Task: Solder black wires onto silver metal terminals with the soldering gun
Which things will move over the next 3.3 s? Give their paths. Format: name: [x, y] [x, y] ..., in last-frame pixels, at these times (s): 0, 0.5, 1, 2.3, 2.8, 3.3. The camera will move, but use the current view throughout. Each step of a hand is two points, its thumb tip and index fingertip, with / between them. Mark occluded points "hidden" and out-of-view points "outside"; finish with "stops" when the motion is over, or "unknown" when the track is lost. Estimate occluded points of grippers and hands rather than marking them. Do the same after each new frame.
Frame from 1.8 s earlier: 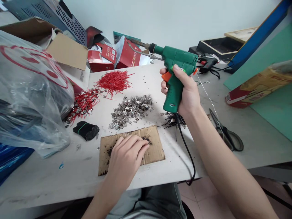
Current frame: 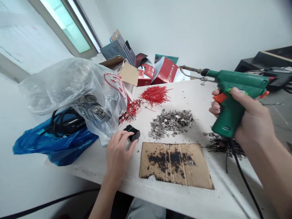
green soldering gun: [235, 91] [232, 92] [236, 91] [205, 107] [199, 110] [196, 110]
left hand: [133, 139]/[133, 134] [136, 136]/[136, 136] [135, 135]/[136, 135] [179, 128]/[175, 120] [178, 131]/[179, 125] [178, 133]/[183, 128]
right hand: [229, 91]/[226, 86] [226, 91]/[222, 87] [229, 90]/[224, 86] [188, 123]/[185, 110] [184, 127]/[181, 113] [184, 126]/[181, 114]

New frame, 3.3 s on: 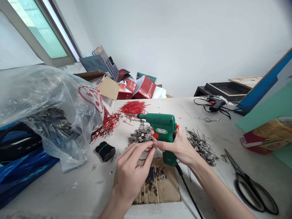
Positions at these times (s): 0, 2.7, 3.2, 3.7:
green soldering gun: [164, 129] hidden hidden [175, 129]
short black wire: [152, 145] hidden hidden [161, 135]

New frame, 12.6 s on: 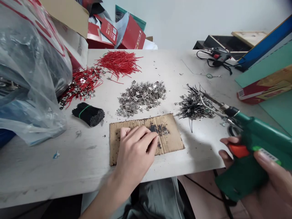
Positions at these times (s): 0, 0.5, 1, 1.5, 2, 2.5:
green soldering gun: [260, 149] [243, 133] [243, 131] [243, 132] [247, 134] [249, 136]
short black wire: [158, 134] [159, 133] [159, 133] [159, 134] [178, 110] hidden
silver metal terminal: [165, 130] [165, 130] [165, 130] [165, 130] [183, 111] hidden
left hand: [155, 135]/[158, 139] [156, 135]/[158, 139] [155, 135]/[158, 139] [156, 135]/[158, 139] [178, 110]/[178, 116] [167, 93]/[169, 95]
right hand: [248, 145]/[241, 131] [246, 135]/[233, 124] [244, 133]/[233, 123] [244, 133]/[231, 124] [254, 134]/[242, 125] [255, 135]/[240, 125]

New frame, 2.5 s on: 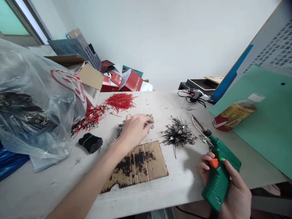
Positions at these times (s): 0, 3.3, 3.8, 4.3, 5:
green soldering gun: [222, 162] hidden hidden [218, 164] [184, 171]
short black wire: hidden hidden [99, 144] [146, 156] [160, 180]
left hand: [152, 125]/[154, 127] [96, 146]/[97, 148] [98, 146]/[101, 147] [146, 160]/[144, 152] [160, 187]/[156, 178]

